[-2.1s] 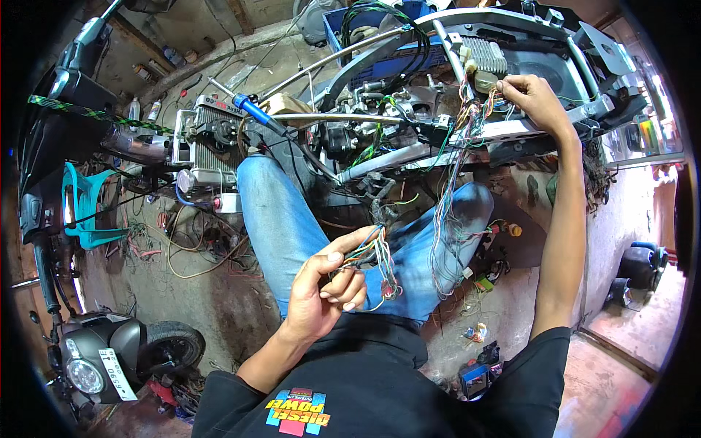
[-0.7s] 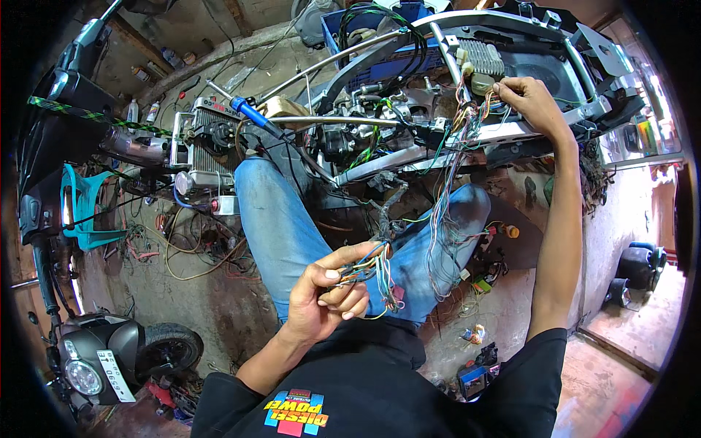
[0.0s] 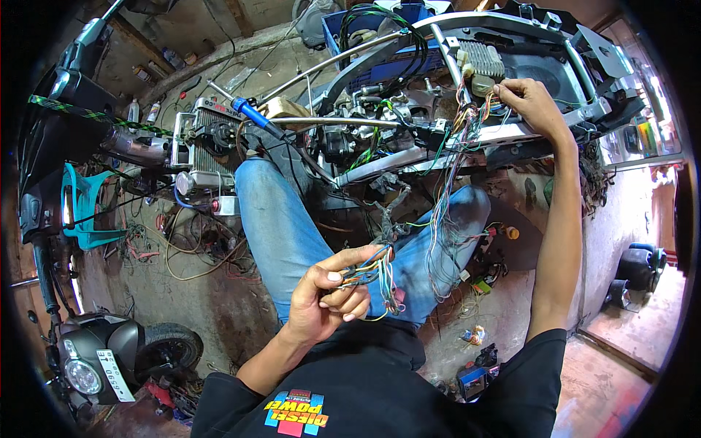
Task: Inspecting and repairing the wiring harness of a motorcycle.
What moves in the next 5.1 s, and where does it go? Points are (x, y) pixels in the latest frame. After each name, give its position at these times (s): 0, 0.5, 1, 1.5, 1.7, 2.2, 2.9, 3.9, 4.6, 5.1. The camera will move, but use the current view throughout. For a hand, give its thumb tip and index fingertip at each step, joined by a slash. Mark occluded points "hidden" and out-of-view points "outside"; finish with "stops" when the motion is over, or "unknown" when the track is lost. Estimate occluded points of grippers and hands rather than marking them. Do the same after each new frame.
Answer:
black-taped wiring harness with pink connector: (386, 249) (386, 250) (386, 251) (384, 254) (385, 255) (349, 255) (265, 233) (263, 238) (278, 230) (282, 225)
left hand: (334, 277)/(382, 246) (334, 277)/(381, 247) (332, 277)/(380, 249) (328, 277)/(377, 250) (329, 277)/(379, 251) (295, 272)/(339, 246) (230, 237)/(238, 267) (240, 244)/(251, 245) (255, 247)/(258, 254) (256, 236)/(262, 250)
right hand: (497, 89)/(504, 98) (497, 89)/(502, 95) (497, 90)/(501, 93) (493, 88)/(497, 89) (493, 91)/(493, 88) (494, 94)/(493, 89) (496, 94)/(494, 91) (494, 93)/(493, 88) (495, 90)/(492, 80) (555, 150)/(546, 141)

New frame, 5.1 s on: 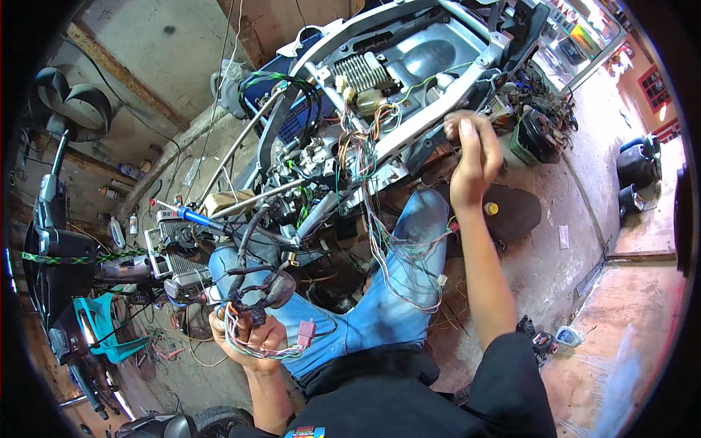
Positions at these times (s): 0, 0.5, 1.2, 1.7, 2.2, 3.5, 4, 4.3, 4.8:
black-taped wiring harness with pink connector: (241, 304) (258, 281) (252, 322) (240, 294) (243, 302) (234, 307) (231, 297) stops
loose multicolored wire bundle with red and white connectors: (381, 243) (383, 234) (397, 256) (383, 272) (381, 263) (359, 280) (348, 288) (352, 282) (351, 271)
left hand: (225, 319)/(232, 328) (218, 296)/(244, 314) (226, 335)/(244, 333) (228, 309)/(235, 292) (239, 316)/(253, 306) (241, 316)/(234, 298) (227, 352)/(217, 334) (348, 309)/(334, 278) (328, 287)/(356, 280)
right hand: (462, 123)/(450, 119) (384, 244)/(385, 219) (397, 300)/(405, 279) (387, 305)/(393, 294) (389, 297)/(391, 290) (368, 318)/(366, 315) (360, 335)/(346, 303) (376, 332)/(362, 298) (387, 329)/(365, 303)

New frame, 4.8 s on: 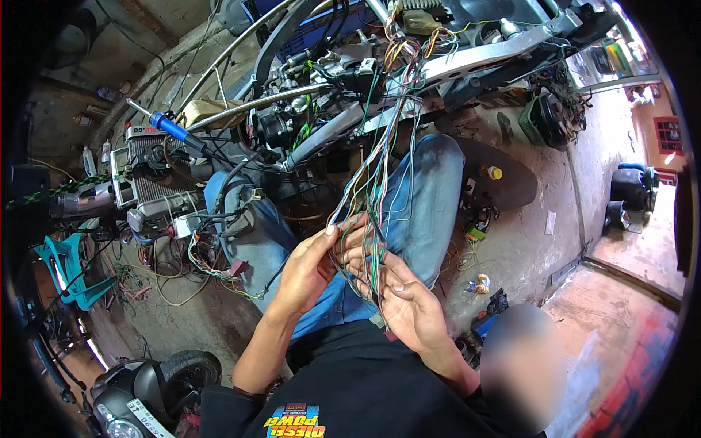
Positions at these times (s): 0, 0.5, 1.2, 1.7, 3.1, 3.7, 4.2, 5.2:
loose multicolored wire bundle with red and white connectors: (364, 208) (364, 212) (357, 227) (342, 224) (336, 221) (337, 221) (343, 220) (341, 216)
left hand: (329, 225)/(360, 220) (327, 220)/(362, 215) (371, 284)/(383, 283) (355, 255)/(380, 264) (350, 247)/(376, 254) (355, 251)/(381, 255) (358, 251)/(385, 253) (357, 247)/(383, 248)
right hand: (397, 285)/(369, 249) (414, 278)/(371, 250) (420, 220)/(363, 212) (437, 216)/(397, 201) (428, 276)/(413, 253) (432, 287)/(415, 255) (425, 275)/(415, 260) (409, 242)/(418, 241)

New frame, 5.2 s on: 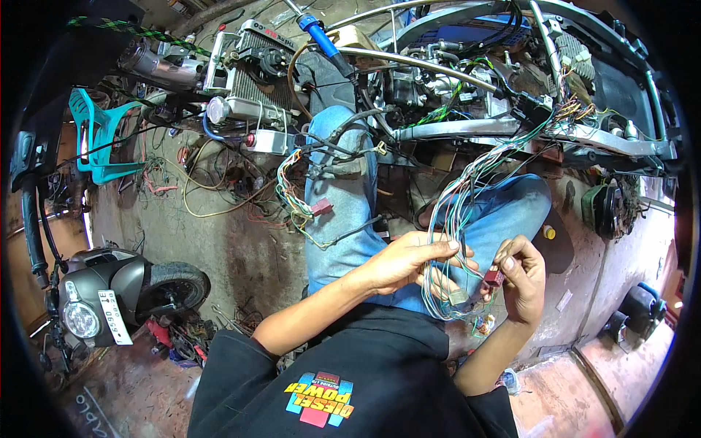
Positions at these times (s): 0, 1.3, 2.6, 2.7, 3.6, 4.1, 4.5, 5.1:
left hand: (455, 242)/(467, 253) (445, 230)/(454, 241) (450, 229)/(465, 237) (450, 231)/(466, 236) (454, 234)/(473, 239) (451, 232)/(475, 239) (448, 232)/(470, 236) (445, 234)/(465, 235)
right hand: (504, 259)/(505, 261) (509, 244)/(501, 248) (515, 244)/(506, 241) (514, 248)/(507, 242) (499, 287)/(511, 274) (494, 278)/(503, 266) (493, 279)/(502, 267) (530, 282)/(535, 273)

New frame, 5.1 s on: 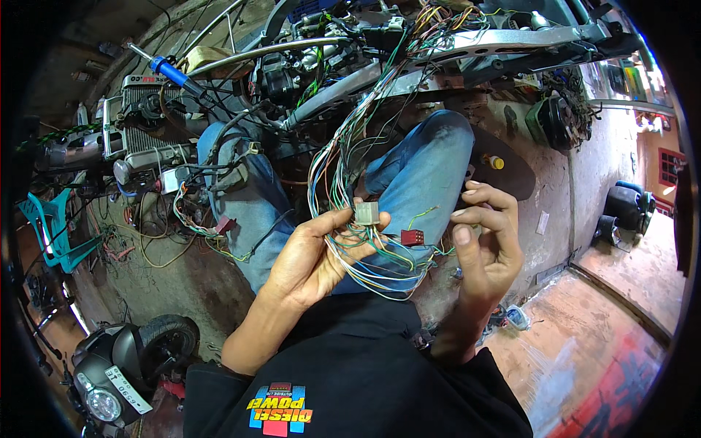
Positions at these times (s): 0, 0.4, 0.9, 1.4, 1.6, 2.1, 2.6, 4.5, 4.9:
loose multicolored wire bundle with red and white connectors: (332, 175) (320, 176) (315, 184) (317, 183) (317, 182) (322, 186) (322, 186) (355, 176) (369, 163)
left hand: (341, 209)/(364, 201) (330, 207)/(350, 200) (348, 222)/(350, 211) (354, 219)/(355, 212) (353, 222)/(358, 213) (355, 232)/(359, 218) (353, 245)/(360, 223) (297, 215)/(370, 263) (321, 181)/(333, 158)
right hand: (451, 230)/(454, 219) (381, 249)/(384, 232) (383, 255)/(384, 241) (394, 244)/(390, 240) (400, 240)/(394, 239) (397, 258)/(393, 253) (393, 272)/(389, 268) (361, 229)/(353, 211) (358, 231)/(356, 206)

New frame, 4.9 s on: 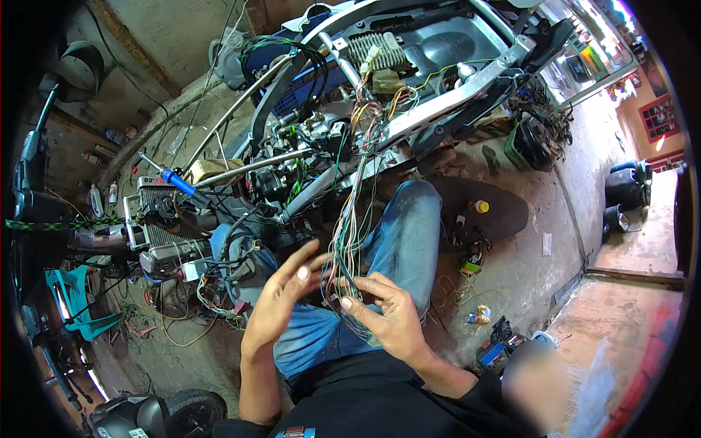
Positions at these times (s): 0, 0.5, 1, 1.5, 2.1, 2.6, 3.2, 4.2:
loose multicolored wire bundle with red and white connectors: (346, 246) (355, 236) (357, 240) stops
left hand: (308, 267)/(319, 246) (365, 207)/(381, 212) (344, 223)/(385, 243) (339, 233)/(376, 230) (343, 248)/(360, 262) (334, 246)/(345, 261) (321, 244)/(338, 257) (308, 240)/(325, 255)
right hand: (345, 302)/(342, 282) (340, 325)/(345, 302) (405, 255)/(395, 237) (379, 238)/(368, 231) (362, 255)/(359, 246) (381, 250)/(372, 254) (391, 248)/(391, 255) (442, 233)/(433, 239)

